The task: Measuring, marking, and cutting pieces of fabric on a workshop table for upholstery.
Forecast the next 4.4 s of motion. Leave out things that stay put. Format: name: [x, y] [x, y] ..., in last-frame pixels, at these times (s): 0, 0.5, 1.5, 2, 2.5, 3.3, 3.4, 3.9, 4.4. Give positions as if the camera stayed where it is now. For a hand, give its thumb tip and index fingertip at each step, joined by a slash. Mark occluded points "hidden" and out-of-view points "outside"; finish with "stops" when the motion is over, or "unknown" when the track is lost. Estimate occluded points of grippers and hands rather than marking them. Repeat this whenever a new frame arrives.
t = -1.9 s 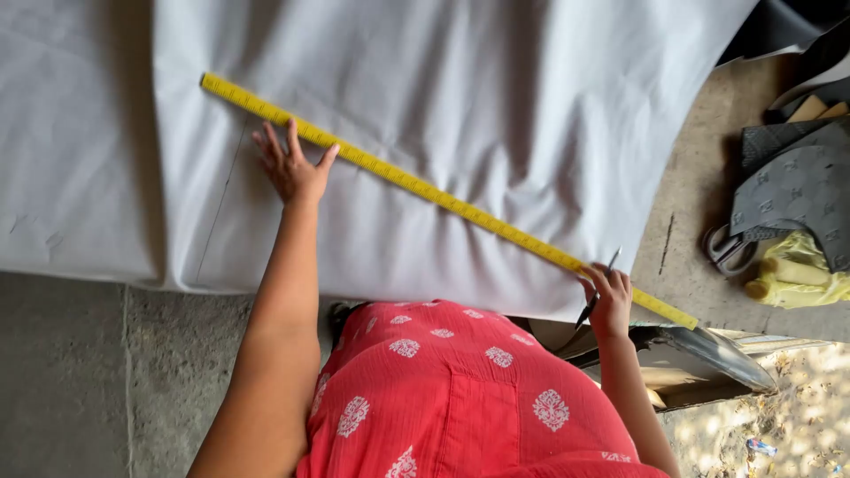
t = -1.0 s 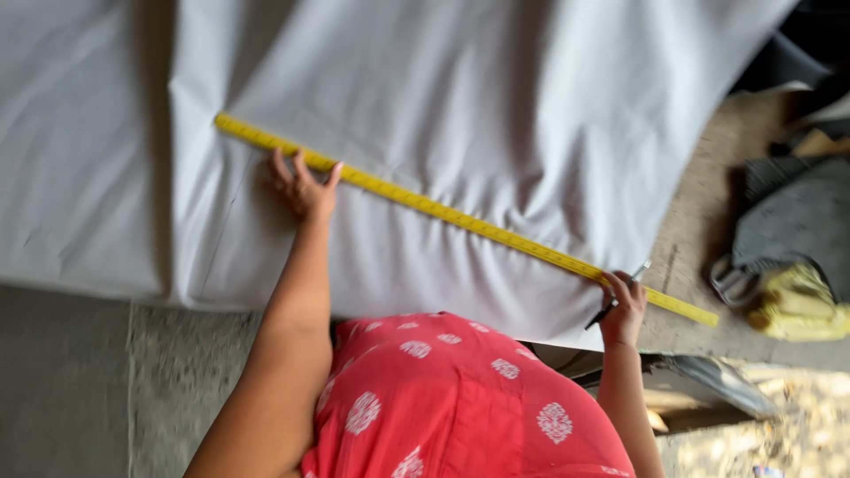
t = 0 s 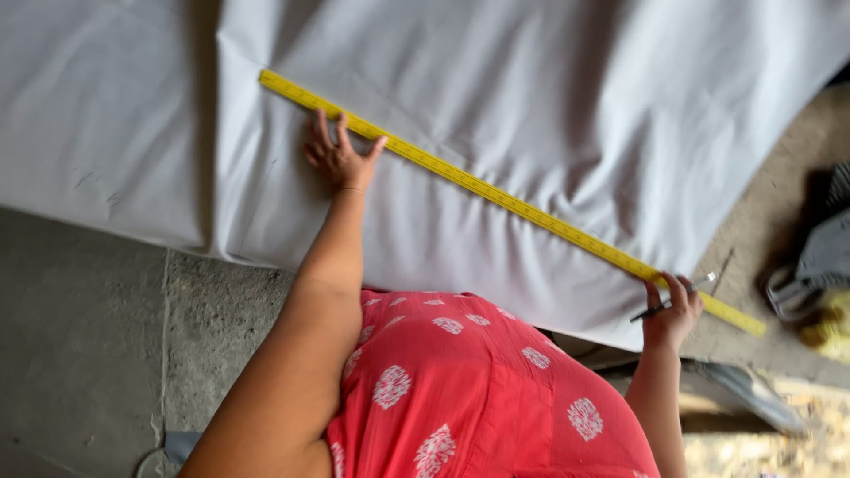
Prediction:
yellow yardstick: [511, 203] [493, 190] [496, 182] [512, 194] [589, 258] outside stops
black pen: [671, 299] [677, 297] [464, 151] [644, 265] [644, 417] [795, 253] [784, 233] stops
dark-handled scissors: [794, 291] [794, 291] [794, 291] [794, 291] [794, 291] [791, 284] [791, 284] [789, 280] outside
large grey-backed vinyl sheet: [465, 133] [465, 133] [465, 133] [465, 133] [465, 133] [465, 133] [465, 133] [454, 174] [463, 183]
dark patterned mat scrap: [829, 255] [829, 255] [829, 255] [829, 255] [829, 255] [829, 255] [829, 255] [829, 255] outside
left hand: [387, 136]/[342, 114] [383, 142]/[341, 115] [392, 133]/[344, 109] [386, 128]/[345, 105] [381, 274]/[376, 262] [666, 328]/[661, 305] [672, 325]/[660, 303] [658, 299]/[645, 287] [649, 292]/[642, 280]
right hand: [651, 280]/[664, 270] [650, 277]/[668, 268] [444, 156]/[451, 165] [612, 257]/[621, 246] [643, 361]/[644, 375] [774, 260]/[796, 223] [770, 255]/[794, 236] [763, 284]/[800, 278] outside

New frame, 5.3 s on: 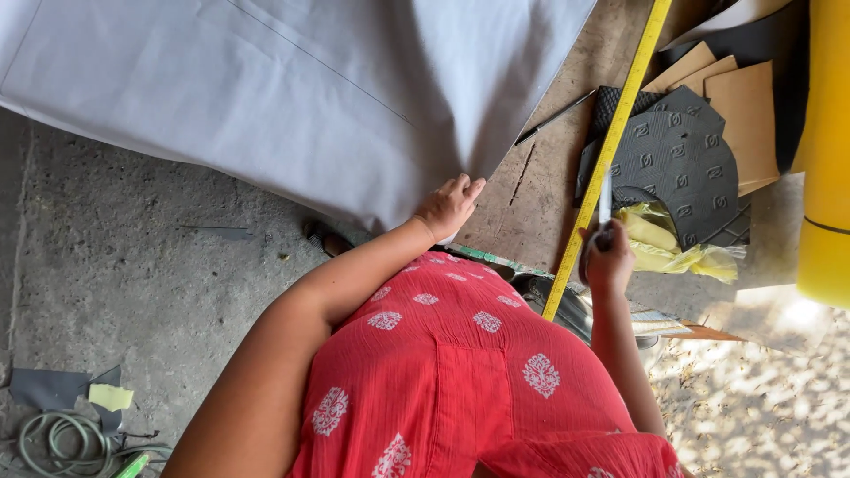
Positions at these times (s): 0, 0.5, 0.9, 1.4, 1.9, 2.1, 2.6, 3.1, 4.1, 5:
dark-handled scissors: [603, 228] [534, 246] [513, 210] [487, 196] [452, 181] [443, 177] [410, 155] [384, 132] [360, 134] [238, 91]
large grey-backed vinyl sheet: [325, 86] [330, 94] [355, 105] [379, 96] [391, 78] [399, 66] [399, 50] [395, 32] [404, 10] outside
left hand: [470, 197]/[481, 183] [475, 197]/[483, 191] [480, 201]/[480, 203] [472, 211]/[475, 213] [468, 228]/[477, 225] [462, 231]/[473, 229] [455, 245]/[466, 241] [446, 249]/[458, 250] [376, 134]/[388, 150] [271, 234]/[278, 242]
right hand: [580, 229]/[603, 224] [520, 259]/[524, 240] [498, 225]/[508, 214] [477, 210]/[489, 206] [435, 194]/[455, 185] [432, 191]/[448, 188] [395, 166]/[419, 163] [367, 142]/[396, 141] [348, 145]/[375, 141] [226, 97]/[266, 104]

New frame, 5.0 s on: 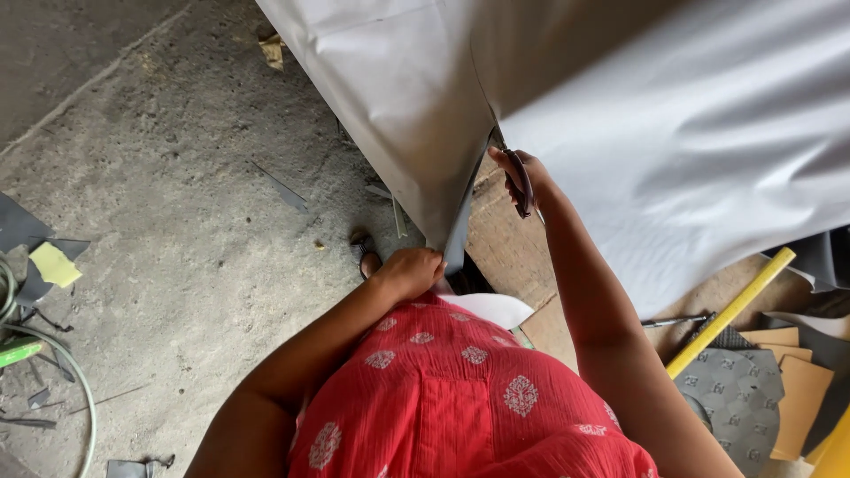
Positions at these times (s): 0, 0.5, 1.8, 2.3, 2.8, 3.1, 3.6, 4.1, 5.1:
dark-handled scissors: [509, 155] [476, 80] outside outside outside outside outside outside outside
large grey-backed vinyl sheet: [611, 119] [593, 75] outside outside outside outside outside outside outside
left hand: [443, 268]/[433, 273] [338, 256]/[328, 265] outside outside/[351, 14] outside outside/[256, 3] outside/[226, 17] outside/[207, 18] [218, 10]/[226, 20]
right hand: [489, 149]/[499, 167] [452, 67]/[467, 91] outside outside outside outside outside outside outside

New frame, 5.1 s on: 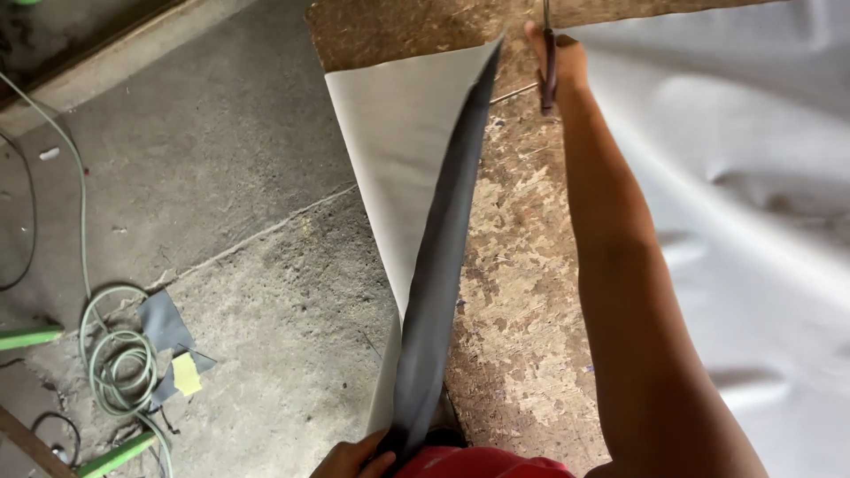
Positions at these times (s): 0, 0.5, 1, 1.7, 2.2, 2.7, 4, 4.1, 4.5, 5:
dark-handled scissors: [549, 42] [492, 389] outside [483, 346] outside [432, 358] hidden hidden outside [474, 458]
long black and grey vinyl strip: [422, 239] [459, 251] [555, 261] [653, 271] [568, 245] [564, 281] [644, 413] [661, 442] [642, 423] [628, 389]
left hand: [391, 453]/[393, 430] [523, 134]/[510, 122] unknown
right hand: [526, 25]/[536, 64] [465, 400]/[495, 344] outside [467, 333]/[495, 346] outside [427, 357]/[448, 347] unknown

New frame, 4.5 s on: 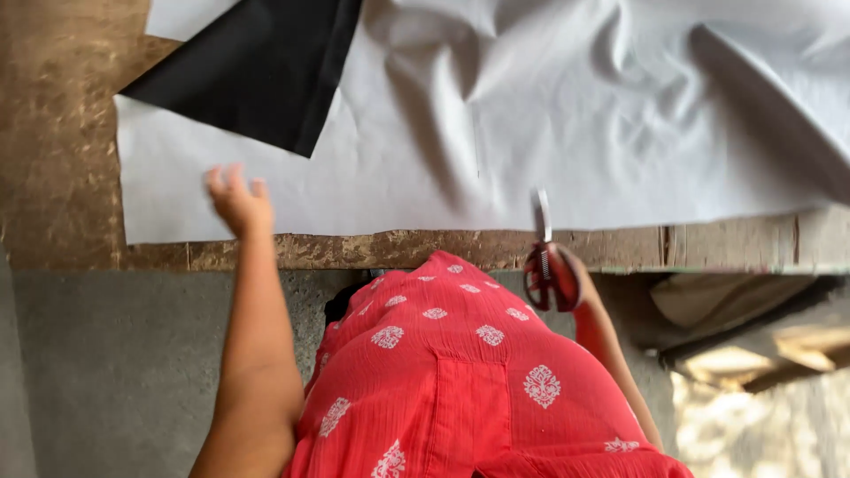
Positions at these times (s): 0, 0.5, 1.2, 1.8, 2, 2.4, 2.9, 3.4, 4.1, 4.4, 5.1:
dark-handled scissors: [545, 252] [484, 266] [468, 254] [446, 292] [443, 296] [408, 287] [414, 283] [413, 260] [420, 211] [420, 186] [407, 148]
long black and grey vinyl strip: [505, 119] [470, 118] [460, 131] [438, 151] [445, 157] [435, 169] [441, 162] [441, 158] [433, 132] [432, 117] [455, 96]
left hand: [250, 181]/[234, 169] [155, 198]/[120, 203] [152, 204]/[138, 207] [341, 212]/[325, 181] [400, 260]/[410, 238] [404, 250]/[404, 241] [400, 245]/[402, 246] [397, 247]/[402, 246] [388, 247]/[392, 247] [381, 244]/[386, 245] [374, 242]/[380, 241]
right hand: [551, 242]/[535, 246] [480, 253]/[469, 268] [473, 246]/[457, 247] [439, 284]/[438, 284] [431, 293]/[434, 291] [396, 284]/[402, 284] [400, 278]/[405, 290] [405, 258]/[407, 273] [411, 202]/[422, 223] [404, 177]/[418, 196] [389, 135]/[406, 156]

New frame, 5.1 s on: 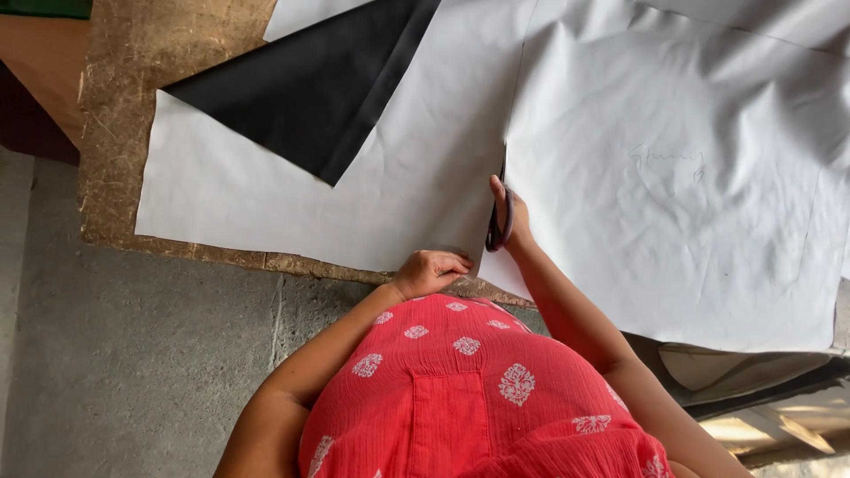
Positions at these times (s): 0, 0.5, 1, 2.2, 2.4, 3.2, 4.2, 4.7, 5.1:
dark-handled scissors: [502, 189] [513, 152] [516, 118] [535, 50] [541, 32] outside [597, 90] stops
long black and grey vinyl strip: [571, 153] [591, 151] [602, 146] [618, 143] [629, 142] [652, 151] [657, 195] stops
short black and grey vinyl piece: hidden hidden hidden hidden hidden [394, 125] [397, 128] [399, 162] outside
left hand: [461, 273]/[468, 273] [458, 272]/[465, 270] [448, 261]/[456, 253] [438, 261]/[446, 257] [432, 265]/[442, 259] [422, 274]/[432, 269] [475, 215]/[477, 211] [253, 179]/[253, 175] outside
right hand: [492, 175]/[494, 194] [498, 133]/[504, 153] [503, 94]/[501, 120] [527, 22]/[521, 51] [536, 10]/[525, 43] outside [529, 201]/[523, 138] [591, 134]/[606, 140] unknown

